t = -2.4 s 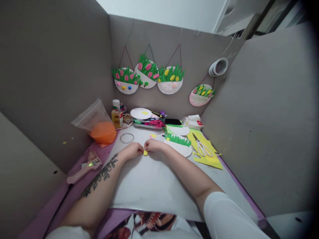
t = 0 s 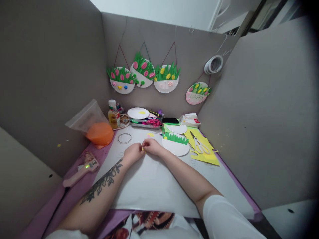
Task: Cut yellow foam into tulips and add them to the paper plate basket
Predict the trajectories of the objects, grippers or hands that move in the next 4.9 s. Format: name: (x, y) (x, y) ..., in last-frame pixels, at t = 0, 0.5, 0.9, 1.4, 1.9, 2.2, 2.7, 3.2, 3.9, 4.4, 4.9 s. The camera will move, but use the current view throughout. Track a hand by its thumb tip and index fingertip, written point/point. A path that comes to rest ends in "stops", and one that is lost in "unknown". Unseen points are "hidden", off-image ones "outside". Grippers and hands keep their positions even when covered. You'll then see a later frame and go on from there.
small yellow foam piece: (143, 149) (148, 141) stops
left hand: (145, 151)/(141, 151) (148, 143)/(146, 148) (150, 144)/(147, 149) (151, 144)/(148, 149) (150, 145)/(149, 147) (149, 145)/(150, 146) (149, 144)/(149, 145) (149, 144)/(149, 145) (149, 144)/(150, 145) (150, 144)/(148, 147) (148, 143)/(146, 147)
right hand: (146, 149)/(143, 147) (151, 138)/(148, 137) (153, 141)/(147, 137) (153, 141)/(149, 138) (150, 140)/(152, 143) stops

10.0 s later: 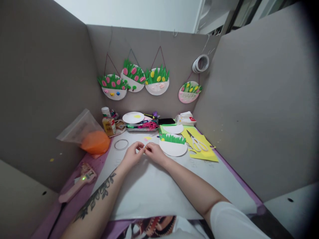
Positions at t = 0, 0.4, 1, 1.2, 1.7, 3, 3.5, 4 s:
small yellow foam piece: (144, 146) (144, 146) (143, 146) (142, 147) (143, 147) (139, 142) (136, 141) (136, 141)
white-handled scissors: (194, 141) (194, 141) (194, 141) (194, 141) (194, 141) (193, 128) (145, 155) (144, 156)
left hand: (144, 149)/(144, 147) (143, 152)/(144, 153) (140, 144)/(141, 146) (144, 148)/(144, 149) (143, 147)/(143, 151) (139, 142)/(138, 146) (136, 141)/(138, 142) (137, 141)/(137, 143)
right hand: (145, 150)/(146, 152) (145, 153)/(145, 155) (144, 147)/(147, 150) (144, 148)/(146, 151) (153, 143)/(153, 146) (186, 135)/(186, 137) (146, 165)/(147, 164) (144, 166)/(147, 165)

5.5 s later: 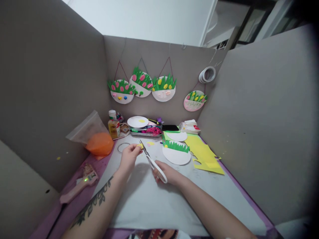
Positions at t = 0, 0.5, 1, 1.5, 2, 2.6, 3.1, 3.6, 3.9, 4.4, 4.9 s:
small yellow foam piece: (142, 146) (142, 148) (143, 151) (144, 156) (146, 157) (152, 162) (153, 162) (154, 157) (143, 148) stops
white-handled scissors: (151, 161) (155, 161) (158, 162) (161, 164) (164, 154) (156, 158) (156, 158) (163, 154) (154, 157) (153, 163) (153, 163)
left hand: (142, 146)/(142, 148) (143, 148)/(142, 150) (144, 151)/(144, 153) (145, 156)/(144, 158) (147, 157)/(147, 160) (151, 164)/(153, 166) (151, 164)/(152, 166) (155, 155)/(155, 159) (144, 147)/(144, 149) stops
right hand: (151, 174)/(154, 172) (160, 175)/(159, 172) (166, 174)/(164, 172) (171, 175)/(168, 172) (164, 164)/(166, 161) (154, 166)/(159, 161) (155, 165)/(159, 161) (155, 160)/(162, 157) (152, 170)/(156, 167) (152, 176)/(155, 173) (153, 175)/(155, 172)

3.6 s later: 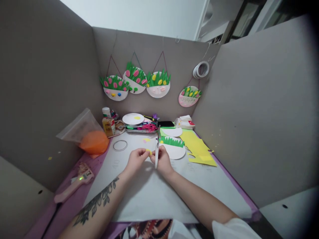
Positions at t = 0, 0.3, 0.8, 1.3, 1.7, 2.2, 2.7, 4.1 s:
small yellow foam piece: (149, 153) (137, 145) (137, 145) (138, 146) (138, 146) (138, 146) (138, 147) (148, 157)
white-handled scissors: (157, 149) (149, 153) (147, 159) (148, 159) (148, 158) (148, 158) (148, 158) (152, 150)
left hand: (149, 151)/(150, 155) (139, 143)/(139, 145) (138, 143)/(139, 145) (138, 145)/(139, 147) (139, 145)/(139, 147) (138, 145)/(139, 147) (139, 145)/(139, 148) (148, 157)/(147, 161)
right hand: (150, 156)/(156, 153) (147, 166)/(151, 162) (147, 171)/(150, 168) (147, 171)/(150, 168) (147, 171)/(149, 168) (148, 170)/(150, 168) (148, 171)/(151, 168) (151, 159)/(155, 156)

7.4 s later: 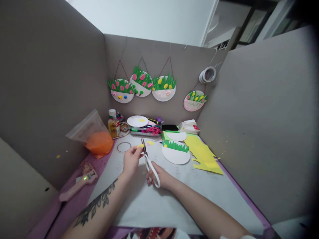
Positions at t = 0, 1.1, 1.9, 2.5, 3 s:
small yellow foam piece: (141, 146) (141, 146) (143, 151) (143, 153) (142, 156)
white-handled scissors: (149, 162) (153, 161) (158, 162) (160, 164) (161, 165)
left hand: (142, 147)/(143, 148) (144, 146)/(144, 148) (144, 151)/(144, 154) (144, 154)/(144, 156) (144, 157)/(143, 159)
right hand: (146, 173)/(148, 171) (153, 173)/(155, 171) (164, 176)/(163, 174) (168, 178)/(166, 174) (172, 178)/(169, 173)

